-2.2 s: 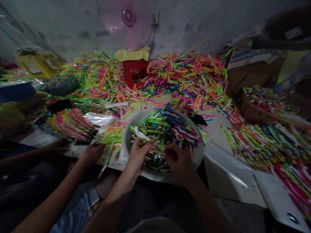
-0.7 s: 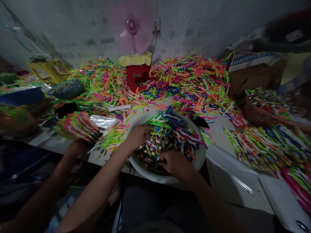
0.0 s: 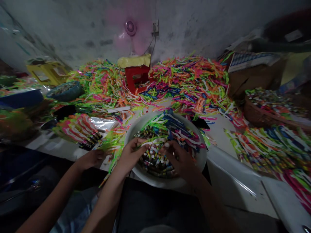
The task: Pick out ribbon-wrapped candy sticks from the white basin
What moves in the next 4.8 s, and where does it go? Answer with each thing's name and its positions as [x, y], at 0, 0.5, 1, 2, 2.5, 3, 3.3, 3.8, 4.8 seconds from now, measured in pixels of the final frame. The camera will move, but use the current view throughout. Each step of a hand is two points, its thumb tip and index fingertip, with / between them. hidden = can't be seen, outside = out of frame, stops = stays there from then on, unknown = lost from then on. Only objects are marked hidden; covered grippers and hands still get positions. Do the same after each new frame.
yellow-green and white wrapped stick: [152, 142] [154, 154] [139, 133] [145, 142] [145, 145] [121, 136] [112, 138] hidden hidden
small wrapped candy cylinder: [167, 146] [166, 152] [165, 152] [162, 154] [164, 154] [117, 162] hidden hidden hidden
left hand: [150, 145]/[148, 144] [155, 156]/[155, 153] [146, 138]/[145, 134] [152, 143]/[148, 140] [153, 146]/[150, 144] [123, 136]/[120, 131] [114, 142]/[112, 139] [158, 132]/[159, 113] [177, 131]/[182, 119]
right hand: [166, 151]/[164, 149] [169, 144]/[175, 146] [163, 152]/[161, 152] [161, 156]/[158, 156] [162, 157]/[160, 155] [177, 178]/[169, 178] [173, 164]/[171, 165] [165, 152]/[164, 151] [164, 157]/[162, 152]

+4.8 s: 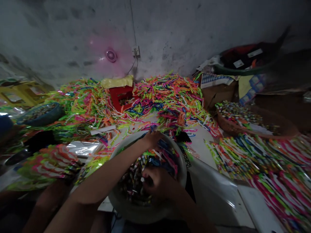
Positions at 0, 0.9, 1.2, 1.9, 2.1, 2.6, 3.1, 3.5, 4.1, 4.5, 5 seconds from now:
blue and white wrapped stick: hidden [131, 142] [131, 160] [135, 175] [130, 172] [135, 171] [134, 172] [135, 172] [133, 173] [116, 181] [106, 160]
small wrapped candy cylinder: [143, 179] [145, 171] [147, 165] [149, 176] [149, 175] [148, 187] [148, 187] [149, 187] [148, 184] [135, 196] hidden
left hand: [160, 151]/[164, 137] [131, 146]/[134, 142] [131, 159]/[137, 157] [132, 164]/[137, 166] [131, 163]/[134, 160] [137, 169]/[136, 158] [137, 170]/[137, 160] [138, 170]/[136, 160] [139, 173]/[137, 169] [120, 178]/[117, 166] [113, 156]/[114, 147]
right hand: [146, 184]/[144, 179] [150, 178]/[145, 173] [146, 170]/[144, 170] [143, 177]/[146, 182] [151, 175]/[149, 177] [149, 189]/[147, 188] [148, 190]/[147, 191] [150, 188]/[149, 190] [147, 186]/[149, 194] [137, 197]/[140, 203] [151, 200]/[150, 201]

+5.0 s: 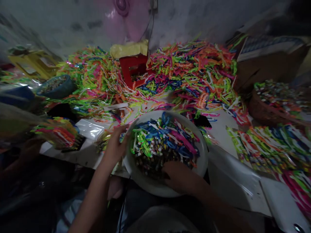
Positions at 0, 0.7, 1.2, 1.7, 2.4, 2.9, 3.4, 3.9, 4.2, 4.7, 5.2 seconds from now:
blue and white wrapped stick: hidden [154, 135] [164, 165] [162, 154] [150, 151] [151, 153] [152, 156] [102, 136] hidden hidden hidden
green and white wrapped stick: hidden hidden hidden hidden hidden hidden hidden hidden hidden [142, 142] [165, 157]
small wrapped candy cylinder: hidden [175, 166] [180, 160] [177, 169] [167, 166] [168, 166] [169, 172] [101, 162] hidden hidden hidden
left hand: [130, 134]/[130, 124] [156, 139]/[158, 137] [159, 174]/[166, 160] [168, 162]/[167, 159] [155, 150]/[153, 143] [157, 153]/[155, 145] [160, 158]/[162, 152] [106, 140]/[99, 134] [131, 145]/[139, 140] [145, 142]/[146, 138] [168, 170]/[166, 156]
right hand: [167, 178]/[166, 178] [182, 169]/[186, 170] [176, 162]/[178, 157] [168, 167]/[173, 168] [169, 169]/[167, 165] [168, 168]/[166, 167] [166, 170]/[168, 176] [163, 178]/[164, 169] [167, 177]/[165, 171] [174, 168]/[174, 165] [177, 161]/[169, 161]

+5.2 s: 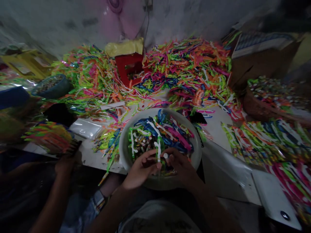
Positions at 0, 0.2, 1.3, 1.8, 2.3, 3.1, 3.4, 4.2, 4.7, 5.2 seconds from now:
green and white wrapped stick: [159, 152] [156, 148] [153, 147] [142, 148] [145, 150] [145, 152] [144, 150] [95, 138] hidden hidden
green and white wrapped stick: [133, 142] [133, 142] [133, 142] [133, 142] [133, 142] [133, 142] [133, 142] [133, 142] [131, 135] [145, 157]
small wrapped candy cylinder: [166, 157] [170, 155] [171, 156] [160, 160] [161, 160] [162, 159] [164, 162] [98, 158] hidden hidden
small wrapped candy cylinder: hidden hidden hidden hidden hidden hidden hidden hidden [158, 162] [167, 151]
left hand: [162, 164]/[160, 152] [157, 158]/[158, 148] [152, 155]/[150, 147] [148, 146]/[144, 145] [149, 148]/[145, 146] [155, 154]/[155, 150] [152, 152]/[153, 149] [99, 135]/[98, 132] [137, 139]/[131, 141] [138, 157]/[147, 150]
right hand: [170, 155]/[163, 156] [173, 155]/[168, 156] [172, 158]/[171, 154] [161, 163]/[161, 163] [160, 164]/[161, 162] [159, 163]/[163, 167] [157, 163]/[161, 167] [159, 174]/[161, 171] [161, 166]/[160, 162] [168, 152]/[163, 154]

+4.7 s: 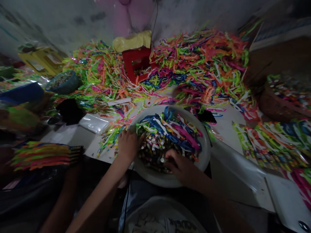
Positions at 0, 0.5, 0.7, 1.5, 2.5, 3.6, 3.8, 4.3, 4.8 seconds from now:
green and white wrapped stick: [139, 131] [151, 156] [155, 154] [155, 142] [118, 126] hidden hidden hidden hidden
small wrapped candy cylinder: [164, 160] [174, 149] [175, 156] [169, 162] hidden hidden hidden hidden hidden
left hand: [143, 136]/[137, 138] [145, 154]/[153, 148] [151, 150]/[159, 144] [159, 147]/[156, 139] [119, 134]/[116, 127] [113, 135]/[113, 132] [108, 131]/[107, 127] [148, 131]/[154, 126] [142, 152]/[150, 145]
right hand: [167, 164]/[166, 160] [175, 151]/[169, 152] [175, 157]/[171, 159] [168, 164]/[167, 165] [165, 170]/[164, 167] [159, 167]/[163, 166] [160, 166]/[162, 165] [162, 166]/[164, 165] [170, 165]/[164, 160]

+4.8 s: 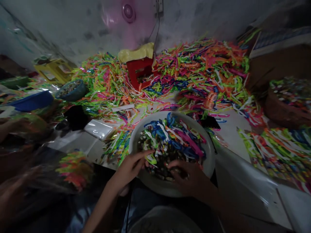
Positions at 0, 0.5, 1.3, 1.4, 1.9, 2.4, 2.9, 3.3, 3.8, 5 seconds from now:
yellow-green and white wrapped stick: [150, 156] [154, 147] [157, 152] [153, 145] [157, 147] [157, 148] [159, 150] [159, 150] [159, 151] hidden
small wrapped candy cylinder: [168, 166] [178, 169] [183, 169] [186, 168] [174, 168] [170, 166] [172, 166] [172, 167] [175, 163] hidden
left hand: [145, 158]/[153, 152] [155, 152]/[153, 157] [161, 141]/[152, 142] [155, 145]/[151, 144] [162, 148]/[163, 146] [159, 148]/[161, 145] [160, 150]/[162, 146] [162, 150]/[164, 148] [166, 153]/[168, 150] [152, 135]/[148, 136]
right hand: [173, 172]/[168, 167] [175, 173]/[175, 175] [179, 172]/[180, 175] [181, 170]/[182, 176] [174, 172]/[173, 171] [171, 170]/[171, 166] [171, 170]/[171, 168] [171, 171]/[172, 173] [170, 165]/[171, 170] [163, 165]/[160, 161]

